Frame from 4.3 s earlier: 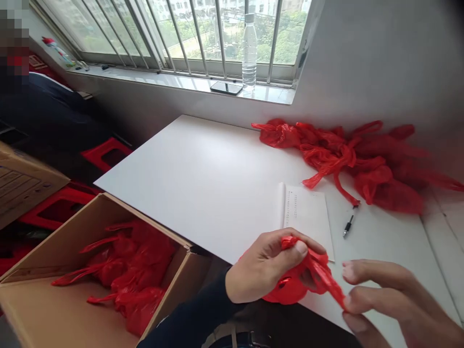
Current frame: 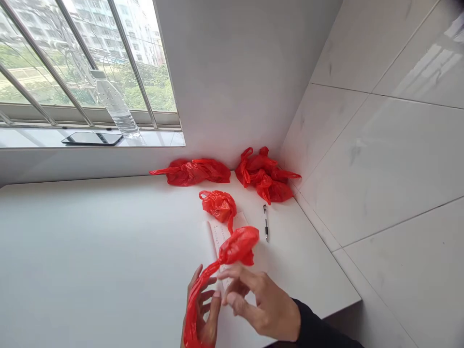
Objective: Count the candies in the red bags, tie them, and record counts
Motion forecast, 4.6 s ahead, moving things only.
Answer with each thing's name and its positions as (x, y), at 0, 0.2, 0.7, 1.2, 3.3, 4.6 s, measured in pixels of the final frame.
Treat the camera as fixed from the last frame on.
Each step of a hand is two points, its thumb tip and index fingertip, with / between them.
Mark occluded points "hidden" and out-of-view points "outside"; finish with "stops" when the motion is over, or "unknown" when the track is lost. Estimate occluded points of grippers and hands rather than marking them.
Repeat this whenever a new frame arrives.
red plastic candy bag with a long handle: (238, 247) (245, 272) (249, 268) (262, 276) (249, 303) (261, 298)
left hand: (216, 290)/(204, 270) (224, 283)/(212, 265) (243, 301)/(227, 266) (251, 278)/(252, 265) unknown
right hand: (231, 304)/(217, 283) (254, 270)/(247, 248) (274, 251)/(268, 257) (269, 263)/(269, 257) (304, 271)/(302, 260) (267, 289)/(257, 276)

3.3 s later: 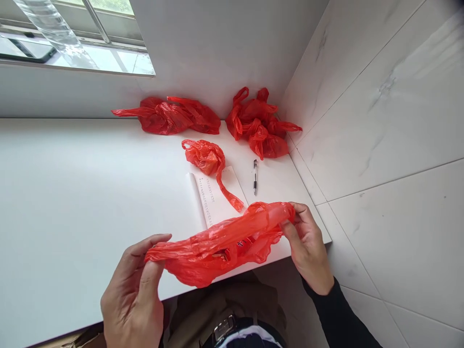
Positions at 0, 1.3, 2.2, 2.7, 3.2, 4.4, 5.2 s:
red plastic candy bag with a long handle: (221, 247) (234, 243) stops
right hand: (282, 220)/(281, 211) (243, 235)/(234, 224) (249, 237)/(241, 218) (249, 242)/(241, 233) (250, 244)/(242, 235) unknown

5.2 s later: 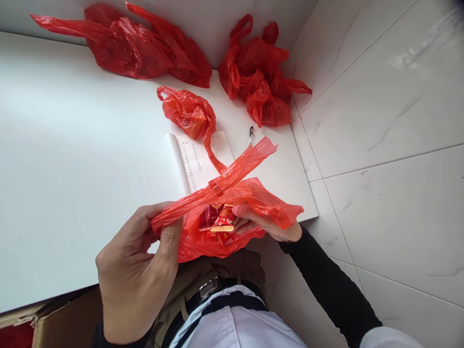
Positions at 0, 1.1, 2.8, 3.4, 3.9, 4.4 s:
left hand: (180, 218)/(182, 215) (207, 222)/(206, 222) (199, 223)/(192, 214) (191, 222)/(185, 215) (192, 221)/(187, 212) (192, 219)/(186, 211)

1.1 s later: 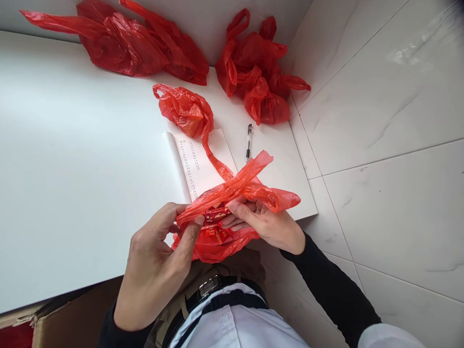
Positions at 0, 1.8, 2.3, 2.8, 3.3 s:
left hand: (204, 221)/(204, 221) (196, 222)/(188, 213) (188, 221)/(181, 214) (189, 220)/(183, 212) (188, 219)/(183, 211)

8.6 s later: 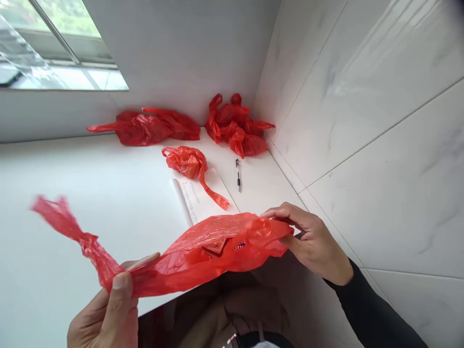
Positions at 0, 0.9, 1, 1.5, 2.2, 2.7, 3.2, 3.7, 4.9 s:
red plastic candy bag with a long handle: (216, 249) (187, 312) (180, 319) (201, 291) (213, 302) (207, 284) (206, 294) (193, 299) (214, 288)
left hand: (124, 276)/(138, 262) (92, 306)/(116, 281) (78, 311)/(105, 279) (142, 250)/(155, 225) (206, 249)/(211, 233) (189, 244)/(196, 223) (185, 255)/(190, 230) (194, 276)/(189, 275) (184, 292)/(183, 263)
right hand: (270, 230)/(261, 221) (255, 239)/(249, 246) (248, 237)/(240, 245) (245, 231)/(234, 231) (203, 268)/(168, 244) (210, 242)/(194, 216) (213, 242)/(201, 243) (206, 279)/(197, 273) (223, 237)/(226, 228)

